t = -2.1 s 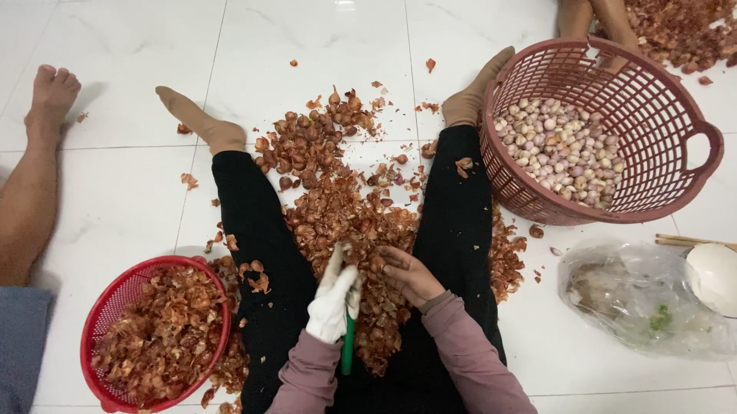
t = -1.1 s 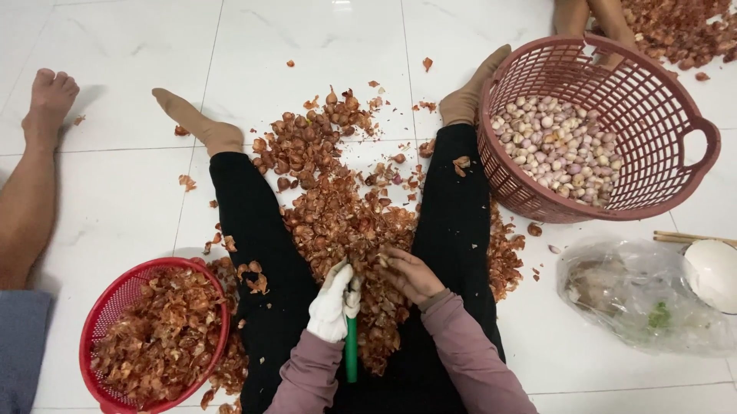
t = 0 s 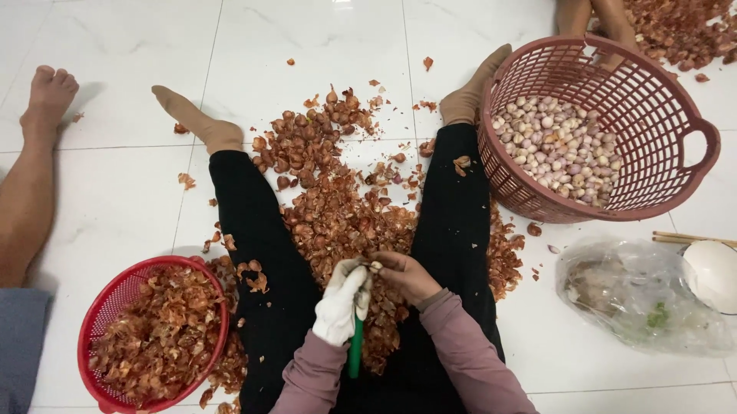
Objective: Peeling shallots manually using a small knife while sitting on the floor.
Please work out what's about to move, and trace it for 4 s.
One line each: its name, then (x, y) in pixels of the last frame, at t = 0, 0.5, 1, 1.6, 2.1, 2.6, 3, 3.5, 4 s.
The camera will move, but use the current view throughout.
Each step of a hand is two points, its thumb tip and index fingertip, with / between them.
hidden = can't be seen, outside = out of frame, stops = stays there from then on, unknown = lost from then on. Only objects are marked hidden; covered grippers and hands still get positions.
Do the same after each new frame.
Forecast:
small shallot: (375, 266) (383, 263) (383, 262) (450, 185) hidden hidden hidden hidden hidden
small shallot: hidden hidden hidden hidden hidden hidden (380, 249) (378, 258) (371, 265)
left hand: (358, 272)/(361, 261) (369, 283)/(372, 258) (378, 287)/(378, 261) (353, 273)/(352, 255) (349, 270)/(341, 253) (353, 274)/(343, 255) (355, 274)/(347, 256) (374, 281)/(365, 252) (360, 273)/(358, 269)
right hand: (381, 275)/(370, 256) (388, 266)/(385, 258) (388, 265)/(382, 255) (466, 206)/(455, 182) (381, 250)/(375, 237) (392, 249)/(387, 234) (378, 262)/(374, 250) (381, 259)/(385, 254) (377, 268)/(378, 263)

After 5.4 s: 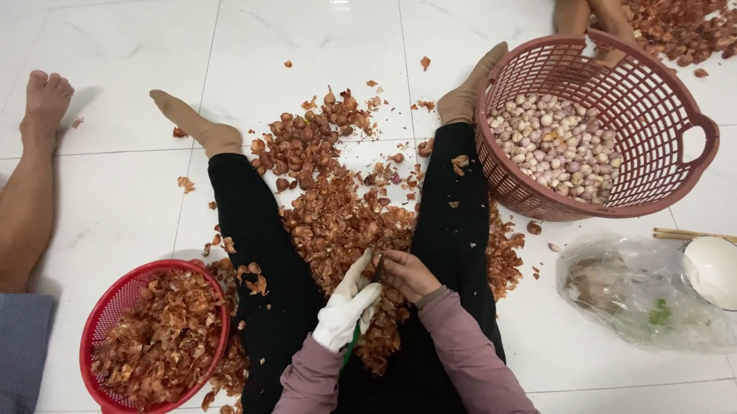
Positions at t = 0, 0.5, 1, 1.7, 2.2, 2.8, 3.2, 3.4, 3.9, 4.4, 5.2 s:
left hand: (374, 287)/(371, 253) (364, 273)/(365, 252) (374, 287)/(368, 251) (376, 286)/(372, 258) (366, 282)/(369, 256) (362, 279)/(364, 255) (369, 283)/(371, 256) (365, 280)/(367, 256) (350, 272)/(340, 248) (355, 275)/(354, 257) (367, 279)/(364, 255)

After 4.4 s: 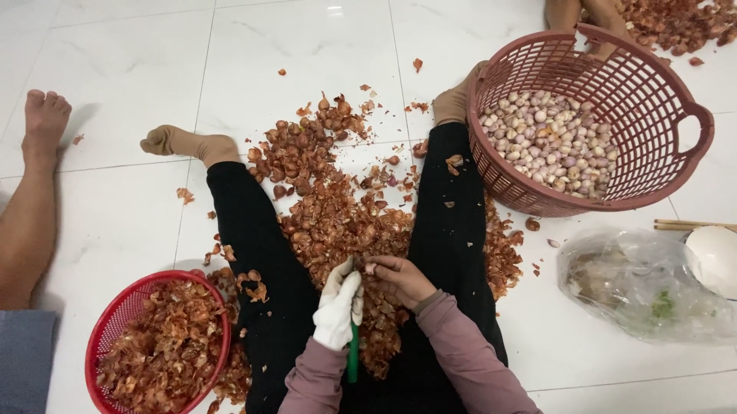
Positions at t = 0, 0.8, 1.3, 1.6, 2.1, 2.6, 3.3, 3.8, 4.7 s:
green-handled knife: (355, 324) (358, 329) (355, 334) (354, 333) (354, 333) (355, 331) (314, 313) (320, 313) (357, 312)
small shallot: (371, 268) (375, 264) (377, 264) (376, 263) (377, 263) (387, 257) hidden hidden hidden
left hand: (352, 277)/(351, 259) (363, 281)/(360, 258) (361, 287)/(366, 260) (358, 285)/(362, 259) (356, 283)/(360, 258) (357, 282)/(357, 257) (285, 272)/(284, 260) (295, 270)/(290, 259) (372, 287)/(364, 262)
right hand: (377, 270)/(367, 260) (380, 269)/(374, 256) (382, 267)/(376, 255) (383, 267)/(376, 253) (384, 269)/(379, 254) (395, 259)/(389, 247) (318, 252)/(306, 248) (350, 270)/(342, 249) (377, 269)/(376, 262)

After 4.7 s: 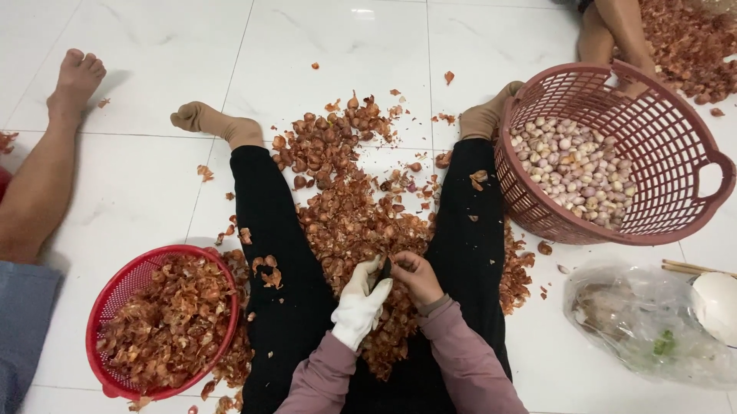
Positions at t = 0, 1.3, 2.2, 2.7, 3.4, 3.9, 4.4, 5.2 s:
green-handled knife: (368, 308) (352, 317) (367, 320) stops
left hand: (386, 285)/(380, 259) (347, 267)/(354, 264) (378, 267)/(375, 261) (388, 287)/(384, 253) (371, 276)/(369, 255) (385, 283)/(373, 248) (371, 275)/(367, 251) (384, 285)/(381, 257)
right hand: (390, 268)/(390, 261) (390, 274)/(386, 256) (378, 267)/(379, 264) (394, 270)/(386, 255) (396, 273)/(387, 255) (398, 265)/(389, 246) (399, 262)/(395, 259) (404, 261)/(399, 252)

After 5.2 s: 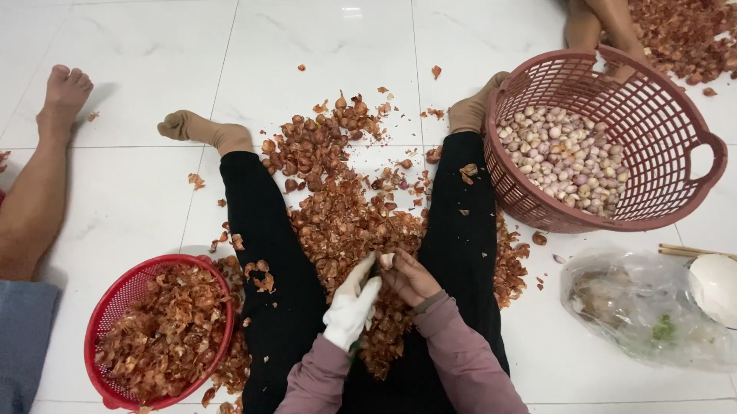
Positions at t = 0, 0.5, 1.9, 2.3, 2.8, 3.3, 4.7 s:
green-handled knife: (362, 325) (361, 329) (334, 311) (338, 309) (369, 336) stops
handful of shallot skins: hidden hidden hidden (393, 270) (406, 246) (405, 248) (400, 261)
left hand: (377, 285)/(373, 256) (375, 283)/(370, 256) (317, 264)/(312, 252) (322, 263)/(317, 251) (380, 289)/(363, 254) (374, 285)/(365, 254) (380, 285)/(371, 257)
right hand: (398, 259)/(393, 250) (394, 262)/(389, 248) (361, 362)/(355, 314) (407, 287)/(398, 270) (409, 248)/(413, 240) (406, 253)/(405, 238) (399, 261)/(394, 250)

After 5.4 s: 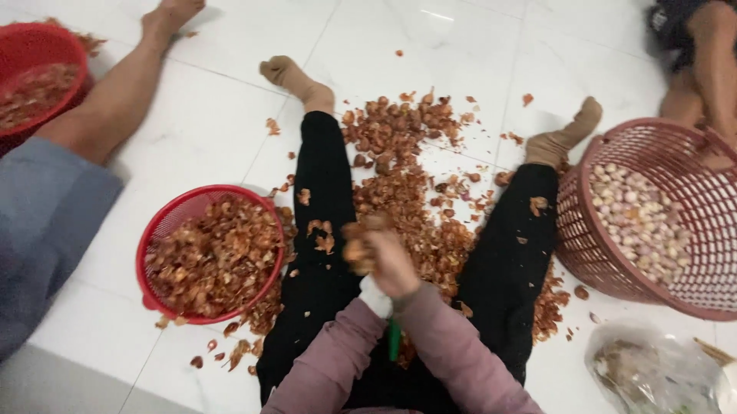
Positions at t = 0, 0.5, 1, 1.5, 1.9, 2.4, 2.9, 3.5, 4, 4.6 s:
green-handled knife: (394, 325) (394, 321) (359, 285) (352, 282) (353, 285) (343, 294) (348, 300) (355, 292) (363, 293) (380, 282)
pile of shallots and skins: (411, 230) (411, 230) (415, 255) (420, 228) (411, 227) (422, 204) (425, 219) (425, 190) (430, 194) (430, 194)
left hand: (378, 251)/(372, 238) (379, 247)/(372, 240) (355, 232)/(360, 249) (343, 231)/(351, 249) (341, 220)/(355, 241) (336, 244)/(344, 226) (346, 250)/(353, 238) (348, 244)/(352, 232) (362, 245)/(367, 239) (381, 243)/(392, 245)
right hand: (362, 233)/(348, 228) (325, 212)/(317, 205) (414, 364)/(390, 326) (404, 239)/(404, 232) (392, 359)/(389, 348) (393, 244)/(386, 209) (428, 366)/(423, 352) (433, 235)/(429, 226) (438, 277)/(429, 256) (438, 287)/(435, 278)

